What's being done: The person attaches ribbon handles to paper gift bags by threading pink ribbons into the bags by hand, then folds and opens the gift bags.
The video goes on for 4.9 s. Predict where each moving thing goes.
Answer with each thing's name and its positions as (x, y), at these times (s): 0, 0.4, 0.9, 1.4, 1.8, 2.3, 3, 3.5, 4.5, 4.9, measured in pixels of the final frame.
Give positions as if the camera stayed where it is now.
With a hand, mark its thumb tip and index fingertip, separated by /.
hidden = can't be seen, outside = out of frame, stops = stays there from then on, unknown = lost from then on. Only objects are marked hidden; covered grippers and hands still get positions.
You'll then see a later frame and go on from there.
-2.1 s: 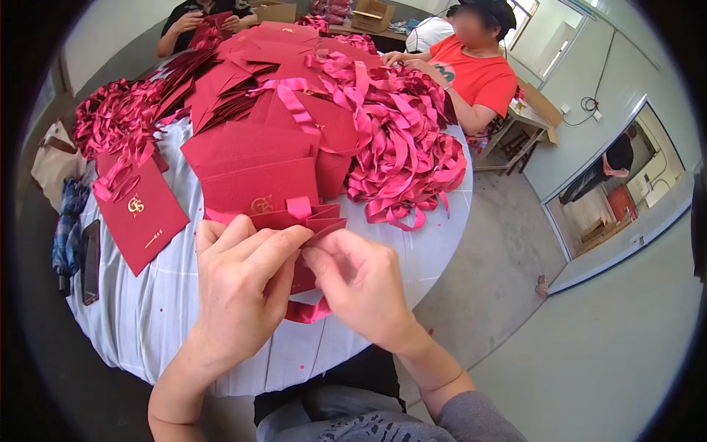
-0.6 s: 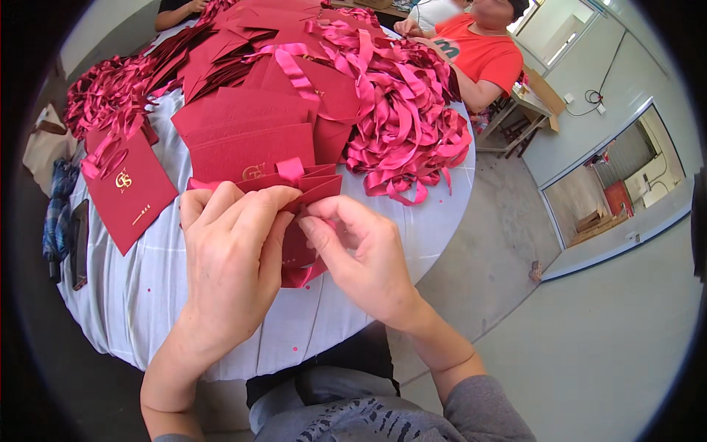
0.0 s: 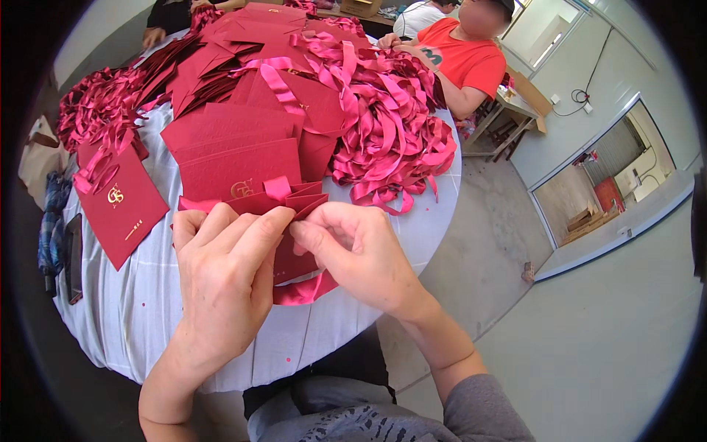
red paper gift bag: (285, 238) (287, 239) (279, 240) (279, 261) (280, 259) (287, 256) (276, 254) (287, 252) (293, 246) (290, 259)
pink satin ribbon: (304, 292) (297, 299) (299, 269) (306, 274) (299, 264) (293, 263) (295, 207) (291, 170) (310, 180) (309, 196)
left hand: (270, 239)/(282, 214) (275, 246)/(291, 217) (268, 232)/(276, 209) (259, 245)/(268, 221) (255, 248)/(256, 220) (262, 241)/(270, 228) (289, 257)/(286, 245) (290, 254)/(291, 242) (299, 254)/(292, 249) (298, 262)/(289, 258)
right hand: (294, 228)/(296, 235) (296, 231)/(308, 235) (306, 233)/(313, 224) (299, 232)/(302, 212) (279, 214)/(291, 209) (278, 215)/(285, 213) (331, 103)/(304, 163) (282, 198)/(265, 185) (308, 116)/(313, 109) (309, 162)/(295, 154)

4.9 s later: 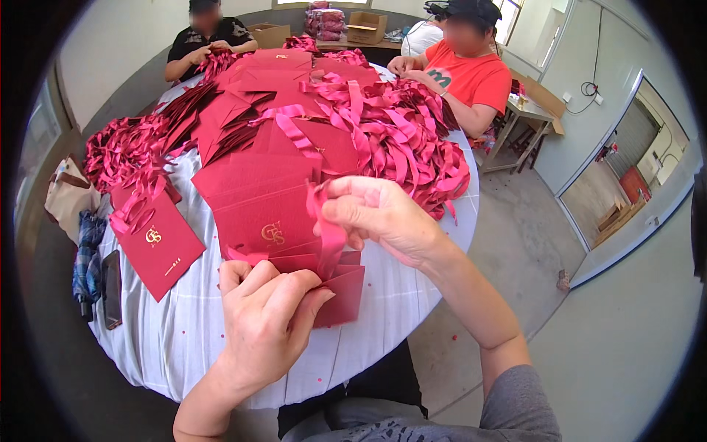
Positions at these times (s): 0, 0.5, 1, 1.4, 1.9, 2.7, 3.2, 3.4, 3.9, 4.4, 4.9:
red paper gift bag: (315, 290) (317, 333) (329, 340) (329, 347) (328, 351) (333, 339) (324, 354) (319, 354) (311, 355) (306, 356) (314, 358)
pink satin ribbon: (329, 234) (332, 251) (340, 263) (340, 270) (348, 273) (342, 294) (318, 322) (314, 321) (306, 327) (301, 326) (314, 318)
left hand: (322, 292)/(314, 289) (327, 296)/(315, 291) (341, 304)/(328, 298) (346, 307)/(333, 303) (347, 307)/(334, 308) (291, 295)/(290, 284) (273, 303)/(297, 309) (275, 294)/(295, 297) (231, 262)/(250, 264) (222, 253)/(243, 257) (289, 333)/(280, 325)
right hand: (325, 206)/(314, 197) (331, 229)/(326, 213) (335, 225)/(336, 224) (334, 231)/(335, 228) (356, 236)/(357, 236) (352, 265)/(347, 262) (333, 287)/(337, 280) (326, 295)/(334, 287) (321, 305)/(328, 297) (316, 300)/(320, 294) (316, 297)/(322, 290)

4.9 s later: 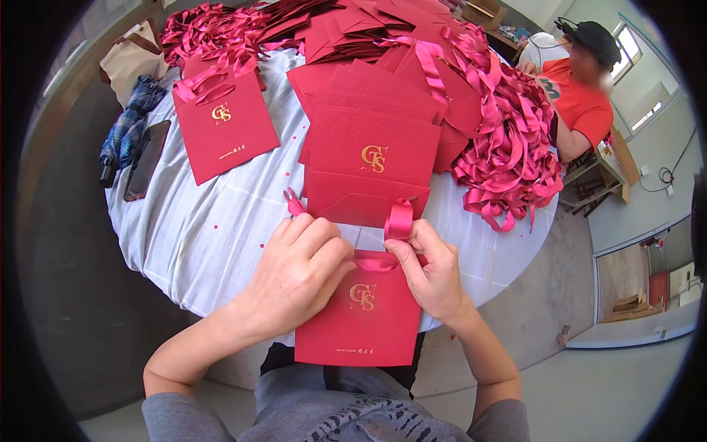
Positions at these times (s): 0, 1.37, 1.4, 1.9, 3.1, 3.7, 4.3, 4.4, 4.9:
red paper gift bag: (359, 306) (360, 308) (360, 307) (357, 317) (222, 139) stops
pink satin ribbon: (376, 263) (372, 268) (372, 267) (369, 249) (208, 98) stops
red paper gift bag: (371, 164) (371, 164) (371, 164) (371, 164) (371, 164) (385, 195) (374, 185) (372, 185) (383, 192)
pink satin ribbon: hidden hidden hidden hidden hidden (497, 190) (477, 177) (483, 193) (465, 217)
left hand: (347, 270)/(344, 257) (339, 251)/(331, 253) (335, 251)/(335, 247) (326, 244)/(332, 232) (317, 154)/(351, 107) (323, 170)/(345, 146) (301, 195)/(338, 163) (302, 187)/(337, 150) (304, 180)/(324, 166)
right hand: (388, 242)/(398, 237) (391, 250)/(398, 243) (391, 249)/(399, 243) (399, 253)/(401, 242) (463, 156)/(459, 139) (507, 193)/(510, 181) (457, 218)/(472, 217) (444, 252)/(459, 250) (407, 291)/(414, 280)

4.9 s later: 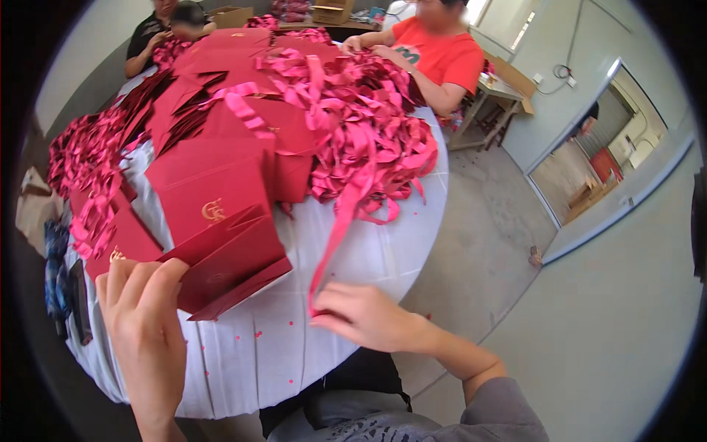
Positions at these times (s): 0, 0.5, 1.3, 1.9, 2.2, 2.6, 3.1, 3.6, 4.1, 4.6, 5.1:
red paper gift bag: (229, 265) (228, 260) (217, 253) (226, 274) (227, 276) (226, 279) (227, 263) (233, 258) (239, 257) (233, 288) (240, 285)
pink satin ribbon: (338, 232) (292, 293) (327, 310) (265, 357) (266, 353) (265, 356) (262, 360) (255, 366) (257, 366) (232, 351) (231, 377)
left hand: (168, 288)/(172, 271) (167, 273)/(173, 252) (166, 257)/(174, 234) (181, 245)/(195, 228) (183, 243)/(202, 229) (184, 248)/(202, 230) (189, 276)/(198, 243) (198, 289)/(206, 251) (200, 287)/(208, 252) (203, 285)/(190, 260) (205, 290)/(198, 278)
right hand: (318, 324)/(320, 312) (334, 238)/(337, 229) (314, 202)/(306, 201) (216, 253)/(223, 252) (219, 250)/(222, 251) (215, 258)/(218, 256) (215, 272)/(230, 283) (216, 283)/(226, 289) (216, 284)/(223, 270) (212, 272)/(224, 263) (210, 259)/(222, 261)

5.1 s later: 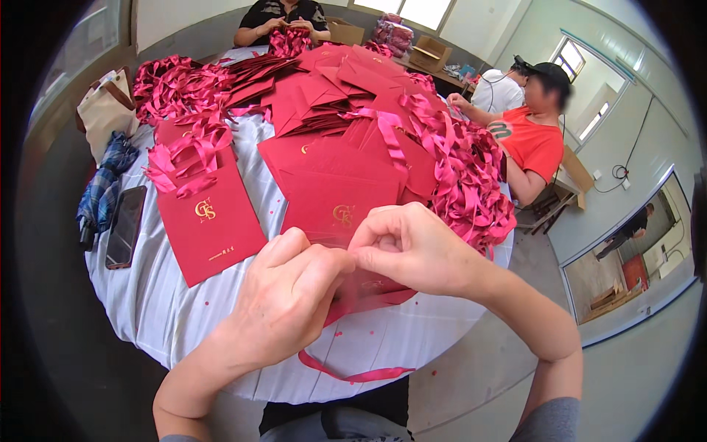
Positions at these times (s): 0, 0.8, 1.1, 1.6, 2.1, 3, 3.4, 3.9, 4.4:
red paper gift bag: (365, 285) (372, 275) (371, 276) (376, 267) (388, 271) (378, 272) (378, 273) (399, 269) (402, 267)
pink satin ribbon: (320, 365) (351, 275) (353, 276) (355, 297) (394, 301) (388, 324) (390, 323) (402, 329) (395, 306)
left hand: (332, 279)/(345, 267) (345, 289)/(351, 268) (343, 284)/(349, 264) (335, 274)/(358, 249) (356, 272)/(358, 259) (369, 247)/(383, 235) (372, 254)/(384, 244) (385, 275)/(406, 258) (389, 273)/(408, 247)
right hand: (353, 253)/(356, 259) (330, 125)/(323, 135) (335, 121)/(336, 126) (359, 320)/(366, 307) (449, 333)/(446, 325) (405, 281)/(393, 283) (401, 268)/(391, 282) (407, 271)/(402, 286) (408, 268)/(421, 258)

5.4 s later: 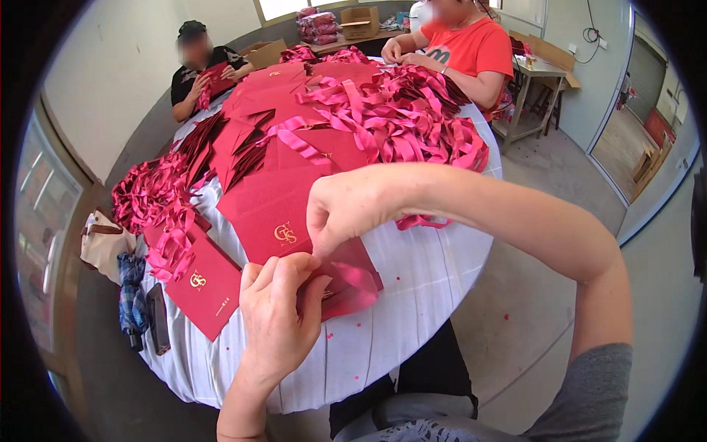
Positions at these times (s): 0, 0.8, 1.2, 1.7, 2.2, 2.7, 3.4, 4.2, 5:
red paper gift bag: (337, 283) (336, 278) (332, 273) (323, 296) (329, 305) (328, 314) (331, 327) (334, 332) (314, 324)
pink satin ribbon: (351, 276) (336, 198) (340, 235) (322, 275) (322, 279) (314, 285) (316, 294) (318, 296) (331, 266)
left hand: (318, 278)/(312, 270) (330, 279)/(322, 271) (331, 274)/(325, 271) (238, 266)/(255, 287) (273, 287)/(253, 287) (284, 275)/(267, 237) (272, 246)/(288, 263) (296, 244)/(304, 266) (387, 354)/(300, 265)
right hand: (319, 260)/(331, 252) (319, 242)/(310, 248) (321, 227)/(315, 233) (330, 228)/(316, 233) (332, 237)/(321, 241) (332, 252)/(315, 249) (322, 239)/(321, 275) (314, 271)/(341, 282) (331, 247)/(304, 269)

